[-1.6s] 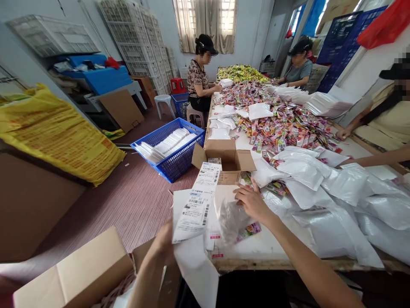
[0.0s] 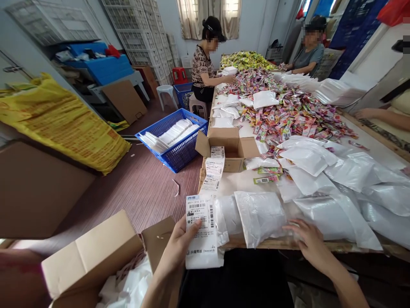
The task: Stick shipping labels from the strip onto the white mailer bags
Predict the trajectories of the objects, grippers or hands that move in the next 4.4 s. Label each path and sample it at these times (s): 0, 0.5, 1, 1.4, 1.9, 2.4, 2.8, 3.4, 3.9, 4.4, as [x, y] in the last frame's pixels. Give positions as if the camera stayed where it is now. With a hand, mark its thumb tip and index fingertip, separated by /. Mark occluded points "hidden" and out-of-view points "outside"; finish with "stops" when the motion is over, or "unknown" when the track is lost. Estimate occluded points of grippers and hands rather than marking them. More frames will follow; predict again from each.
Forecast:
strip of shipping labels: [202, 222] [214, 221] [174, 219] [194, 228] [202, 221] [182, 209] [199, 214] [213, 211] [192, 210] [219, 207]
white mailer bag: [333, 220] [333, 220] [333, 220] [333, 220] [333, 220] [333, 220] [333, 220] [308, 222] [275, 226] [264, 226]
printed shipping label: hidden [211, 263] [217, 209] [223, 214] [223, 214] [223, 214] [223, 214] [223, 214] [223, 214] hidden
printed shipping label: hidden hidden hidden hidden [215, 239] [281, 219] [260, 214] [263, 214] hidden hidden
right hand: [294, 231]/[285, 227] [226, 244]/[209, 246] [226, 200]/[227, 197] [214, 227]/[218, 201] [233, 244]/[230, 250] [294, 204]/[295, 202] [255, 208]/[258, 195] unknown

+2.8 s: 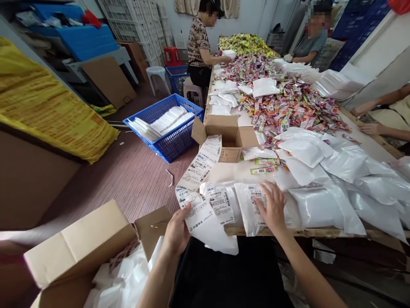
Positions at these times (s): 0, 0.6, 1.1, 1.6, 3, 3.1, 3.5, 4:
strip of shipping labels: [194, 205] [210, 202] [188, 201] [217, 198] [197, 204] [203, 204] [224, 206] [219, 205]
white mailer bag: [324, 208] [304, 212] [280, 217] [273, 217] [273, 217] [273, 217] [273, 217] hidden
printed shipping label: hidden hidden hidden [218, 229] [240, 205] [240, 205] hidden hidden
left hand: [193, 204]/[202, 200] [212, 209]/[215, 210] [188, 197]/[189, 190] [209, 213]/[218, 215] [197, 199]/[206, 199] [203, 200]/[212, 200] [227, 216]/[228, 206] [221, 209]/[223, 202]

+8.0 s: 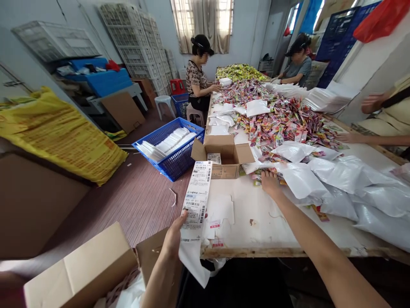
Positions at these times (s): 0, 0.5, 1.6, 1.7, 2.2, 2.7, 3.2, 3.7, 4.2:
strip of shipping labels: [195, 210] [196, 209] [202, 209] [201, 209] [201, 214] [194, 220] [185, 229] [212, 222] [166, 224]
white mailer bag: [293, 151] [293, 151] [293, 151] [293, 151] [293, 151] [287, 169] [229, 231] [220, 236] [220, 236]
printed shipping label: hidden hidden hidden hidden hidden hidden hidden [223, 268] [249, 226]
bunch of colorful snack packets: [264, 178] [257, 197] [246, 207] [250, 179] hidden hidden hidden hidden hidden
left hand: [189, 211]/[198, 209] [190, 210]/[200, 211] [195, 213]/[205, 213] stops
right hand: [263, 178]/[260, 176] [262, 200]/[258, 196] [243, 202]/[246, 201] [252, 183]/[255, 178] [263, 166]/[262, 163] [288, 173]/[296, 175] [218, 231]/[224, 209] [222, 247]/[211, 245] [239, 204]/[239, 207]

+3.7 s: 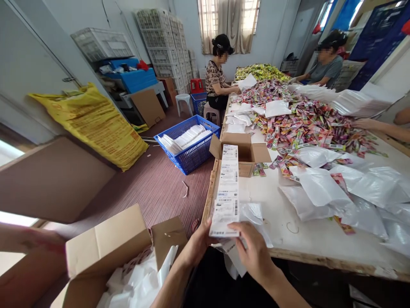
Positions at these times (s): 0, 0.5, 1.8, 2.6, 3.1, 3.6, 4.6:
strip of shipping labels: [226, 210] [183, 206] [222, 217] [207, 220] [235, 215] [188, 207] [218, 207]
white mailer bag: [320, 186] [320, 186] [267, 220] [275, 224] [275, 224] [275, 224] hidden
white mailer bag: [306, 205] [306, 205] [306, 205] [306, 205] [306, 197] [305, 212] [248, 215]
printed shipping label: [234, 252] [263, 217] [232, 216] [232, 216] [232, 216] [232, 216] hidden
left hand: [220, 221]/[227, 229] [183, 199]/[191, 195] [223, 226]/[223, 218] [206, 212]/[214, 210] [240, 218]/[245, 225] [187, 200]/[196, 198] [210, 197]/[214, 198]
right hand: [234, 233]/[225, 229] [255, 195]/[253, 198] [272, 239]/[269, 222] [250, 215]/[252, 201] [297, 205]/[305, 194] [326, 207]/[321, 206] [246, 249]/[241, 258]

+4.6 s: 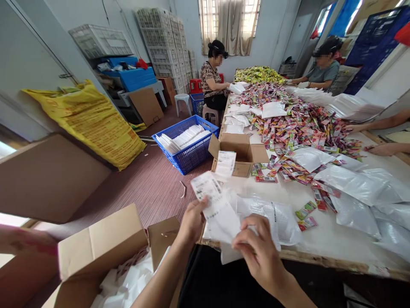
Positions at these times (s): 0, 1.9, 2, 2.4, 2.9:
strip of shipping labels: [217, 205] [215, 206] [223, 210] [237, 209] [207, 203]
white mailer bag: [354, 214] hidden [280, 230] [288, 226] [288, 226]
printed shipping label: [229, 238] [248, 210] stops
printed shipping label: hidden hidden hidden [238, 215] [270, 219]
left hand: [208, 196]/[213, 197] [217, 207]/[214, 193] [225, 213]/[224, 201] [239, 215]/[245, 217] [209, 200]/[214, 197]

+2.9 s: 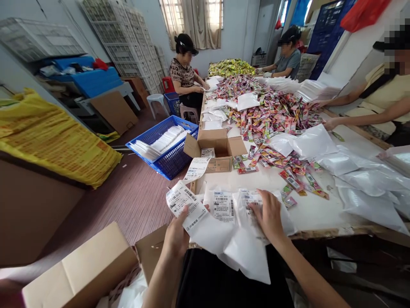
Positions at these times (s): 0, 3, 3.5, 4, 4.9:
strip of shipping labels: [187, 208] [176, 202] [180, 214] [200, 207] [203, 209]
white mailer bag: hidden hidden [256, 151] [256, 159] [262, 218]
left hand: [188, 204]/[195, 200] [174, 198]/[182, 196] [182, 209]/[189, 206] [198, 221]/[206, 223] [200, 219]/[208, 218]

